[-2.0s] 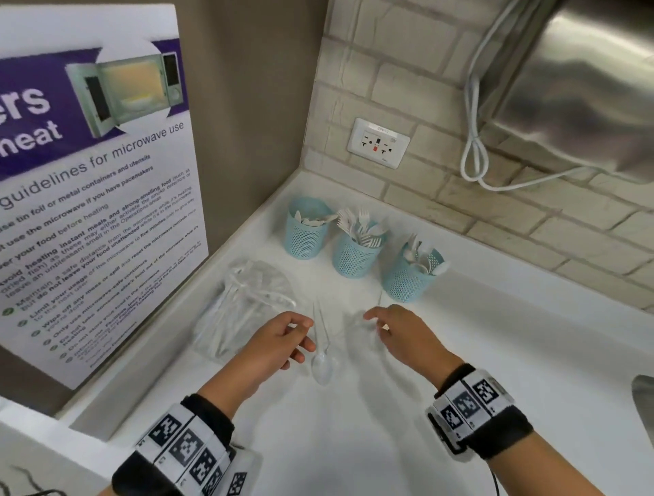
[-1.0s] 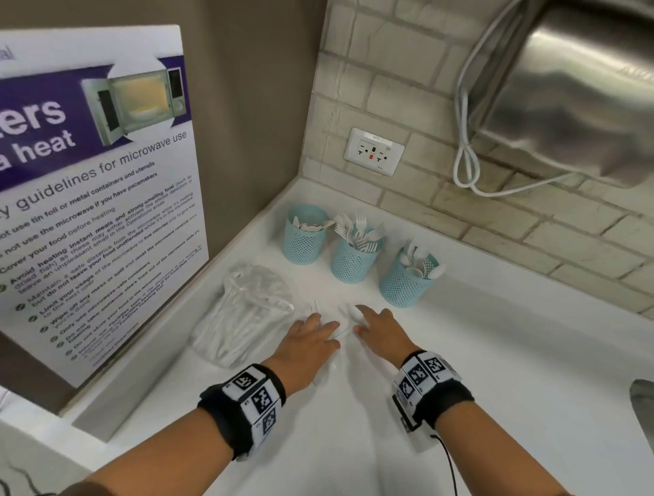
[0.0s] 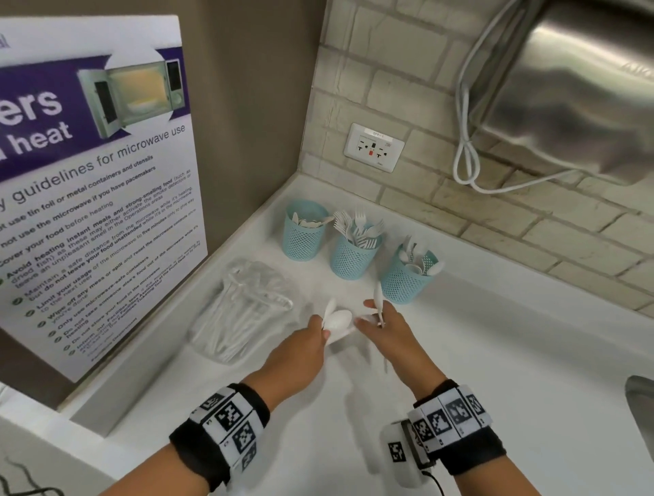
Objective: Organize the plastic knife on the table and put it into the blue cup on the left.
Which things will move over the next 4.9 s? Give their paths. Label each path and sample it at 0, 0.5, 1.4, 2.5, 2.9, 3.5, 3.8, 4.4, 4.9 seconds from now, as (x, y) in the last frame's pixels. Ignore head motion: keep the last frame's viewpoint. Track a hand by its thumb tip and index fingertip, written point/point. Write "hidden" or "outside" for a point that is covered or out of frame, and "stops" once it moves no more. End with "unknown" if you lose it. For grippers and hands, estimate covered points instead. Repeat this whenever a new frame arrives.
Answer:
bunch of white plastic spoons: (336, 322) (329, 311) (335, 301) (361, 299) (367, 295) (471, 235) (449, 248) (431, 244) (427, 244)
left hand: (329, 329)/(324, 333) (317, 316)/(317, 324) (326, 310)/(329, 318) (325, 343)/(342, 287) (341, 332)/(317, 275) (327, 339)/(319, 300) (324, 339)/(318, 303) (327, 345)/(326, 314) (317, 330)/(319, 308)
right hand: (354, 319)/(361, 304) (351, 306)/(344, 296) (338, 309)/(332, 312) (349, 290)/(339, 288) (353, 293)/(351, 291) (459, 225)/(462, 228) (443, 242)/(447, 243) (438, 242)/(438, 227) (427, 250)/(422, 239)

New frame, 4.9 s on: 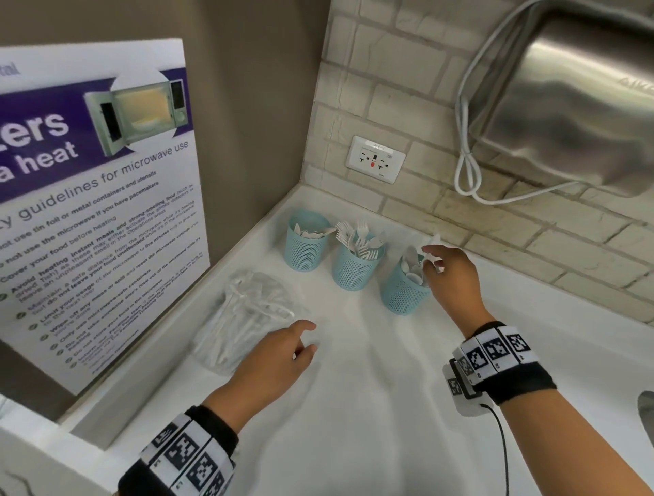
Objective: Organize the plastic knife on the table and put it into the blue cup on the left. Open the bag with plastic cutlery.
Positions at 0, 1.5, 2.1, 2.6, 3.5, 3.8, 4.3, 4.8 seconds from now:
clear plastic cutlery bag: (243, 319) (309, 379) (320, 397) (320, 400) (326, 404) (322, 412) (313, 395) (314, 380)
left hand: (318, 342)/(320, 319) (314, 339)/(313, 345) (323, 357)/(326, 352) (308, 356)/(316, 361) (317, 344)/(324, 354) (330, 343)/(335, 351) (325, 337)/(307, 344) (309, 317)/(310, 317)
right hand: (428, 261)/(423, 250) (304, 337)/(306, 332) (336, 348)/(326, 350) (342, 325)/(337, 345) (374, 344)/(372, 332) (331, 368)/(337, 372) (342, 350)/(347, 364) (363, 333)/(393, 353)

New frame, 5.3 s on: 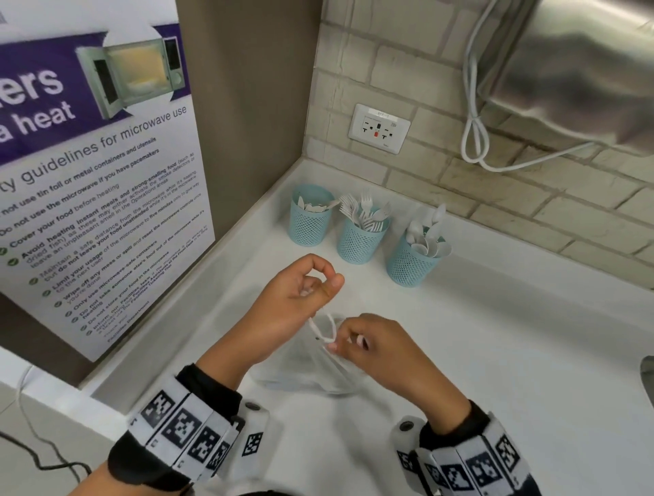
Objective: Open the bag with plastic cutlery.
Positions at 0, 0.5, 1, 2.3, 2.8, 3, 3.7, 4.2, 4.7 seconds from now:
clear plastic cutlery bag: (310, 361) (311, 363) (311, 361) (325, 350) (306, 347) (309, 341) (345, 327) (332, 348) (338, 345)
left hand: (342, 277)/(335, 282) (357, 288)/(344, 291) (319, 323)/(308, 328) (296, 278)/(300, 278) (303, 267)/(308, 276) (286, 261)/(278, 269) (255, 261)/(258, 266) (301, 315)/(307, 315) (330, 305)/(316, 312)
right hand: (326, 343)/(336, 351) (342, 329)/(332, 324) (393, 321)/(406, 315) (361, 317)/(358, 295) (324, 356)/(334, 355) (347, 324)/(347, 338) (395, 305)/(407, 310) (385, 346)/(387, 327) (392, 323)/(395, 309)

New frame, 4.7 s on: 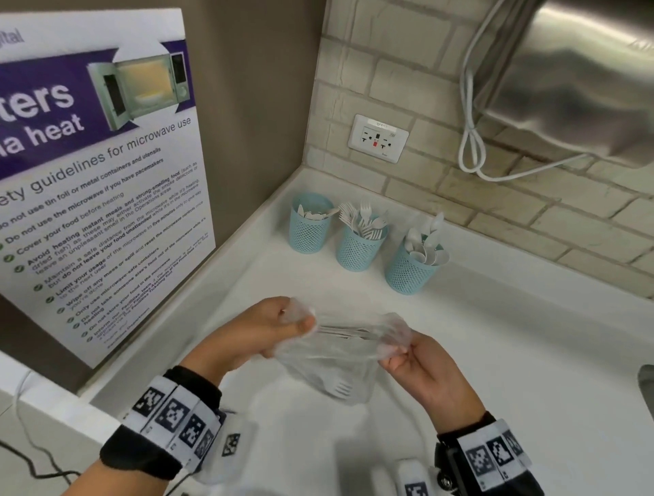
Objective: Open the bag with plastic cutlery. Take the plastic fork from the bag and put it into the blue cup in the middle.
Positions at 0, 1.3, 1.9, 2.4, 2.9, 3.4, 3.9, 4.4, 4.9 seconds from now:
clear plastic cutlery bag: (337, 353) (328, 350) (323, 361) (327, 362) (313, 369) (314, 375) (314, 385) stops
bunch of white plastic forks: hidden hidden hidden hidden hidden (320, 336) (356, 292) (329, 317) (315, 290)
white plastic knives: hidden hidden hidden hidden hidden hidden hidden (303, 356) (309, 311)
left hand: (329, 312)/(315, 319) (295, 322)/(294, 330) (300, 307)/(274, 299) (285, 312)/(288, 326) (306, 319)/(299, 331) (301, 312)/(296, 327) (295, 291)/(290, 292) (329, 296)/(353, 315) (317, 283)/(326, 288)
right hand: (391, 331)/(393, 317) (377, 342)/(368, 346) (381, 337)/(389, 336) (383, 352)/(384, 355) (310, 359)/(314, 325) (328, 338)/(328, 333) (346, 298)/(344, 297) (309, 338)/(292, 347) (335, 310)/(336, 289)

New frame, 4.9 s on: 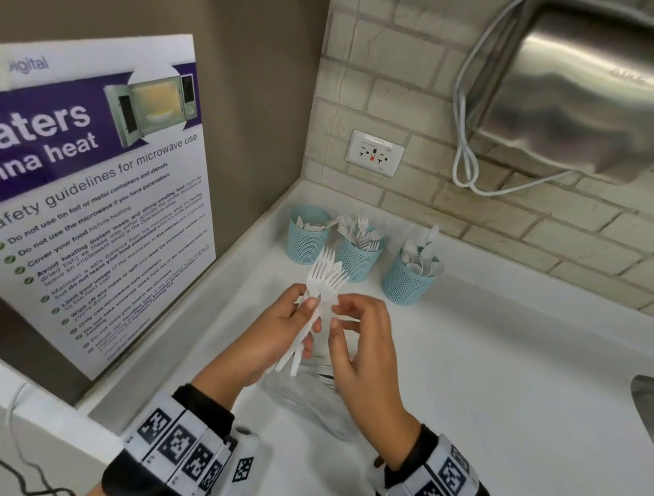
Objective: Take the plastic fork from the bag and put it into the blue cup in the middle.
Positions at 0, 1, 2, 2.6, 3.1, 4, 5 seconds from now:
bunch of white plastic forks: (315, 302) (325, 292) (308, 276) (283, 266) (278, 262) (312, 273) (405, 222)
white plastic knives: (309, 322) (338, 313) (338, 286) (350, 260) (333, 217) hidden hidden
left hand: (317, 294)/(326, 299) (329, 297)/(344, 303) (322, 295)/(325, 292) (297, 277)/(303, 286) (272, 269)/(289, 286) (304, 286)/(320, 288) (306, 293)/(313, 290)
right hand: (335, 321)/(336, 300) (354, 293)/(350, 286) (342, 278)/(345, 287) (364, 241)/(354, 239) (348, 208)/(340, 210) (317, 268)/(313, 267) (424, 222)/(419, 218)

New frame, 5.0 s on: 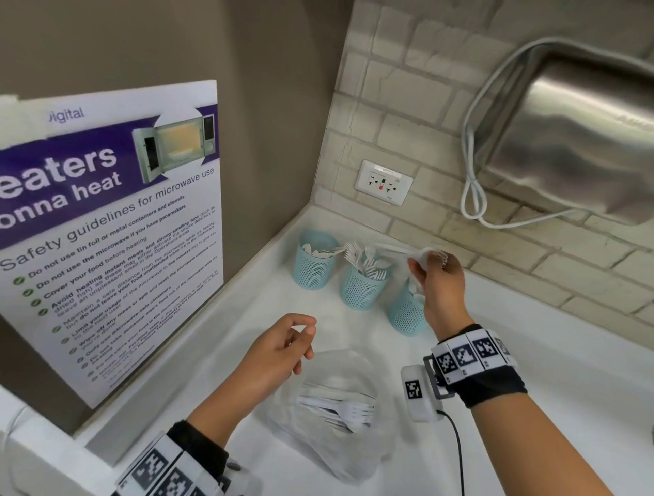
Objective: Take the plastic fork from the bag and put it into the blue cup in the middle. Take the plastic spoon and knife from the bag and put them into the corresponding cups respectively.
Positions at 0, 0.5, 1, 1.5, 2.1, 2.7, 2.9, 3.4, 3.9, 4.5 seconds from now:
bunch of white plastic forks: (414, 255) (372, 259) (372, 259) (372, 259) hidden hidden hidden hidden hidden hidden
bunch of mixed white plastic cutlery: hidden hidden hidden hidden (317, 380) (387, 329) (348, 346) (341, 352) (349, 329) (348, 321)
left hand: (312, 324)/(319, 321) (313, 334)/(319, 335) (290, 368)/(314, 351) (304, 375)/(319, 341) (293, 378)/(313, 343) (314, 370)/(321, 347) (325, 317)/(343, 359) (337, 372)/(351, 361) (339, 354)/(348, 349) (335, 333)/(341, 346)
right hand: (432, 254)/(427, 250) (404, 255)/(412, 245) (323, 394)/(316, 386) (315, 407)/(306, 372) (331, 389)/(319, 381) (368, 332)/(358, 341) (354, 352)/(337, 349) (342, 360)/(337, 346) (366, 329)/(370, 307) (374, 320)/(362, 324)

